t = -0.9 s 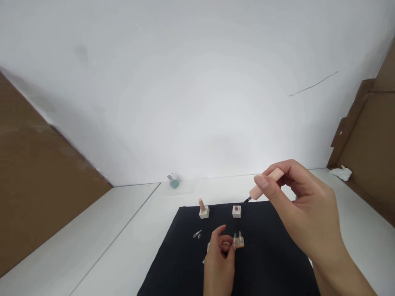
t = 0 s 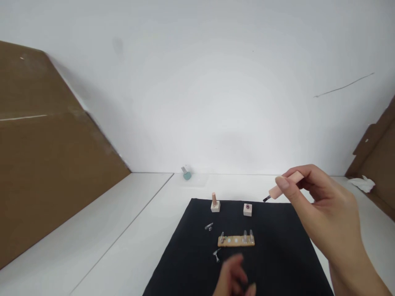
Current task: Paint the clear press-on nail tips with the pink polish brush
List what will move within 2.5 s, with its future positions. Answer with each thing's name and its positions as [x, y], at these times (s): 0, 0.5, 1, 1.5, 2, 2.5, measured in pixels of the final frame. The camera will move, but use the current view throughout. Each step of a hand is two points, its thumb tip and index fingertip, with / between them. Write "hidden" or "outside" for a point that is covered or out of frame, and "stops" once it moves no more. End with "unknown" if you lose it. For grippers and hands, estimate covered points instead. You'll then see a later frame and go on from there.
pink polish brush cap: [285, 185] [272, 186] stops
clear press-on nail tip: [217, 254] [197, 252] [184, 253] [186, 247] [189, 246] [198, 249]
right hand: [277, 174]/[284, 193] [264, 179]/[271, 192] [262, 180]/[271, 190] [264, 178]/[272, 189] [264, 180]/[271, 191] [262, 180]/[269, 191]

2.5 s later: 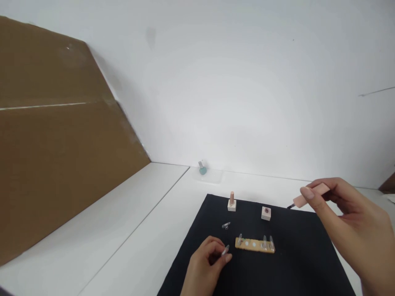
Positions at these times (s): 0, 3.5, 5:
pink polish brush cap: [310, 195] [272, 198] hidden
pink polish brush cap: [232, 198] [232, 198] [277, 202]
square white polish bottle: [231, 206] [231, 206] [255, 208]
square pale pink polish bottle: [266, 213] [268, 208] [277, 212]
clear press-on nail tip: [226, 251] [239, 265] [239, 265]
left hand: [230, 253]/[227, 260] [215, 240]/[216, 233] [260, 216]/[262, 209]
right hand: [303, 187]/[307, 200] [271, 208]/[271, 206] [277, 196]/[272, 203]

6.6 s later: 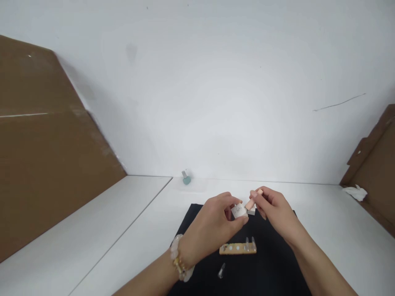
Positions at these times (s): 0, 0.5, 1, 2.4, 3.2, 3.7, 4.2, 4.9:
pink polish brush cap: [254, 200] [256, 197] [258, 193] [252, 211] [247, 199] [250, 196] [251, 195] [262, 189]
square white polish bottle: [239, 211] [241, 210] [236, 209] [225, 205] [225, 205] [230, 205] [230, 201] [222, 210]
left hand: [244, 216]/[245, 215] [246, 216]/[243, 205] [240, 214]/[239, 206] [225, 209]/[228, 202] [229, 208]/[233, 188] [235, 206]/[234, 187] [233, 207]/[237, 195] [222, 216]/[221, 209]
right hand: [250, 190]/[252, 207] [252, 188]/[254, 202] [255, 185]/[254, 199] [246, 213]/[236, 208] [244, 194]/[241, 197] [247, 191]/[245, 194] [247, 192]/[245, 196] [261, 182]/[257, 191]

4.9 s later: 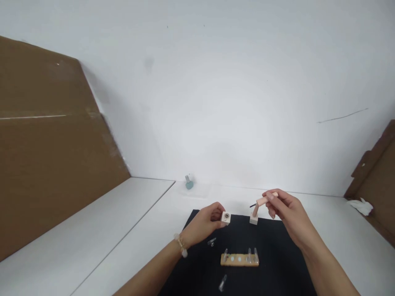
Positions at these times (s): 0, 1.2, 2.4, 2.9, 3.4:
pink polish brush cap: [267, 198] [267, 202] [272, 218] [256, 225] [258, 230]
square white polish bottle: [226, 218] [216, 219] stops
clear press-on nail tip: [223, 283] [223, 283] [248, 233] [245, 240] [248, 243]
left hand: [226, 224]/[224, 217] [199, 256]/[197, 262] [250, 234]/[250, 240] [243, 244]/[250, 249] [242, 247]/[252, 252]
right hand: [267, 191]/[262, 200] [269, 196]/[265, 198] [273, 206]/[268, 217] [253, 214]/[257, 230] [252, 217]/[258, 234]

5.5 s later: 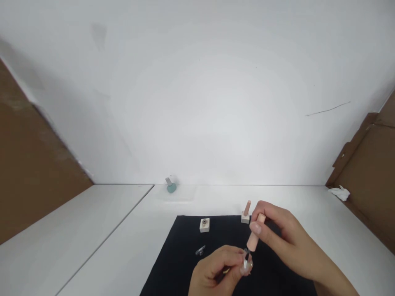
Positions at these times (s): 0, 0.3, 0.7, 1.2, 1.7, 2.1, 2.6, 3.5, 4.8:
pink polish brush cap: [256, 233] [260, 225] [257, 223] [253, 231] [252, 230] [251, 232] [252, 224] [256, 226] [276, 204]
right hand: [249, 218]/[257, 234] [252, 213]/[259, 229] [251, 211]/[258, 228] [246, 219]/[255, 236] [245, 223]/[254, 238] [245, 225]/[254, 239] [246, 217]/[255, 231] [247, 217]/[258, 231] [273, 194]/[275, 209]

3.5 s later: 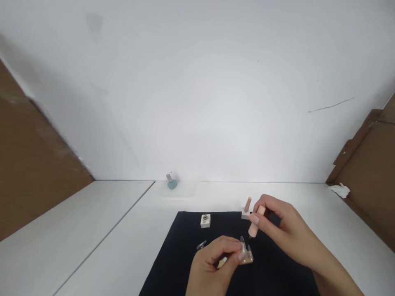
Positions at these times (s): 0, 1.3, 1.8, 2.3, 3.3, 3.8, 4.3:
pink polish brush cap: [257, 222] [277, 201] [278, 201] [263, 210] [248, 225] [245, 224] [250, 208]
square white polish bottle: [206, 220] [206, 220] [206, 220] [205, 223] [222, 223] [223, 223] [228, 220]
clear press-on nail tip: [243, 245] hidden [238, 292] stops
right hand: [248, 214]/[258, 228] [274, 191]/[276, 206] [273, 191]/[273, 205] [259, 201]/[261, 216] [249, 226]/[241, 226] [244, 226]/[239, 226] [250, 202]/[247, 209]

